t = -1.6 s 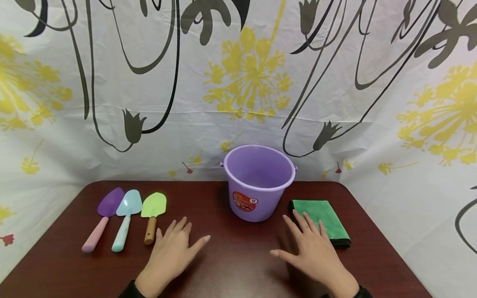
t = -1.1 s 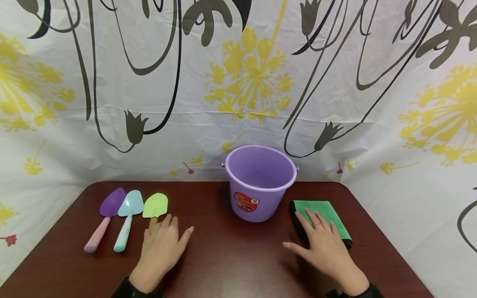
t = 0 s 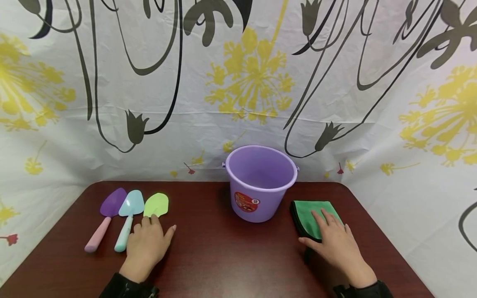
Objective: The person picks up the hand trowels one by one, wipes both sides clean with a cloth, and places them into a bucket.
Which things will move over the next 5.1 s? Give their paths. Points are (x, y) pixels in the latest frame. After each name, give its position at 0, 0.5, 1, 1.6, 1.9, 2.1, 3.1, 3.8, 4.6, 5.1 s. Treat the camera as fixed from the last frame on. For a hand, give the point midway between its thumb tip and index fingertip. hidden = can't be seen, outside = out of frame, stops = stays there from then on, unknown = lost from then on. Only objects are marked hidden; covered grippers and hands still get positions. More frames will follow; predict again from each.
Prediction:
lime green trowel with wooden handle: (154, 213) (154, 213) (154, 213) (154, 213) (154, 213) (154, 213) (157, 212) (159, 213) (160, 208) (165, 205)
green cloth with black trim: (321, 223) (321, 223) (321, 223) (321, 223) (321, 223) (322, 222) (320, 220) (320, 218) (320, 211) (321, 212)
right hand: (309, 226) (310, 229) (311, 230) (312, 229) (313, 229) (314, 227) (317, 225) (322, 225) (330, 220) (331, 210)

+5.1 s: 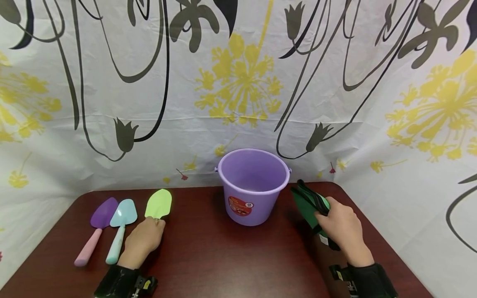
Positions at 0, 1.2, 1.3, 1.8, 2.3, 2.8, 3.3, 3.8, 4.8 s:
lime green trowel with wooden handle: (157, 213) (186, 212) (190, 214) (205, 225) (216, 233) (224, 238) (227, 242) hidden hidden
green cloth with black trim: (314, 212) (319, 192) (318, 193) (308, 200) (291, 206) (268, 215) (255, 225) (242, 236) (236, 250)
left hand: (159, 230) (184, 227) (188, 229) (196, 241) (208, 248) (213, 251) (216, 256) (222, 257) (231, 254)
right hand: (324, 210) (332, 196) (331, 196) (317, 200) (299, 210) (279, 224) (267, 233) (251, 249) (241, 276)

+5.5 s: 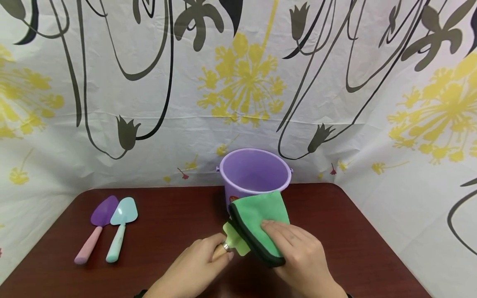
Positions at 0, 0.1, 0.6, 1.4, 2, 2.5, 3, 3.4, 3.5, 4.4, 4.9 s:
lime green trowel with wooden handle: (234, 242) (234, 242) (231, 244) (230, 238) (232, 240) (234, 242) (234, 242) (229, 250) hidden hidden hidden
green cloth with black trim: (262, 225) (262, 224) (257, 228) (238, 249) (251, 236) (261, 225) (262, 223) (253, 233) (249, 236) (243, 248) (252, 240)
left hand: (230, 258) (231, 258) (228, 257) (233, 255) (229, 255) (232, 257) (233, 258) (229, 262) (227, 265) (230, 272) (229, 268)
right hand: (267, 234) (269, 232) (262, 242) (239, 275) (255, 246) (270, 233) (273, 231) (257, 246) (254, 249) (240, 273) (253, 248)

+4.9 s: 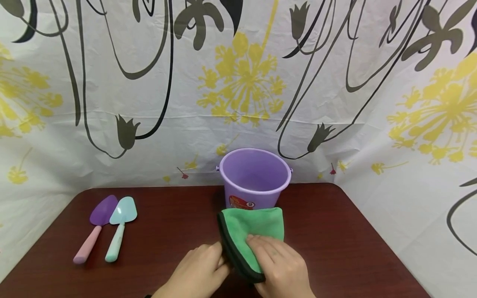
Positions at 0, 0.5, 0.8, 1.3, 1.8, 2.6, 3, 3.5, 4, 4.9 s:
green cloth with black trim: (252, 239) (265, 224) (260, 224) (249, 233) (238, 247) (246, 240) (254, 231) (259, 226) (264, 222) (284, 227)
right hand: (253, 248) (272, 232) (272, 232) (255, 245) (236, 273) (252, 250) (258, 240) (266, 234) (279, 226) (292, 219)

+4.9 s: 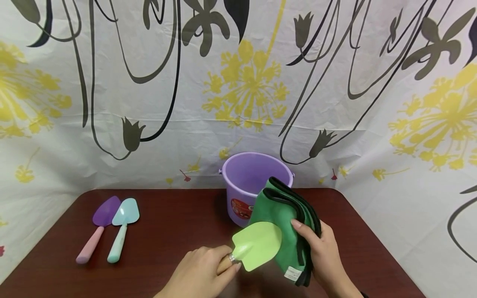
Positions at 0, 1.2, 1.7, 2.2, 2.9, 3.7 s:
lime green trowel with wooden handle: (243, 252) (248, 260) (245, 256) (241, 252) (235, 243) (235, 244)
green cloth with black trim: (286, 230) (258, 242) (259, 241) (266, 238) (285, 232) (269, 241)
left hand: (235, 269) (237, 276) (237, 272) (235, 269) (229, 260) (229, 263)
right hand: (295, 222) (284, 227) (284, 226) (285, 230) (302, 219) (281, 237)

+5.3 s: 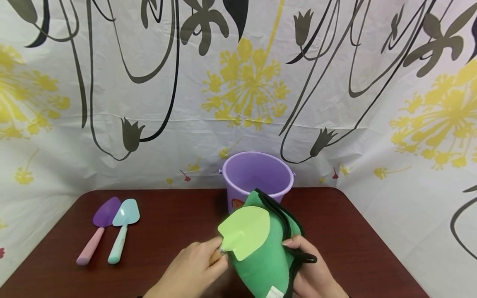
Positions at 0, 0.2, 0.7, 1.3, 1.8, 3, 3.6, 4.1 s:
green cloth with black trim: (267, 245) (274, 241) (285, 236) (274, 240) (254, 256) (266, 244) (278, 236) (286, 230)
right hand: (279, 241) (288, 238) (301, 236) (287, 239) (267, 258) (281, 243) unknown

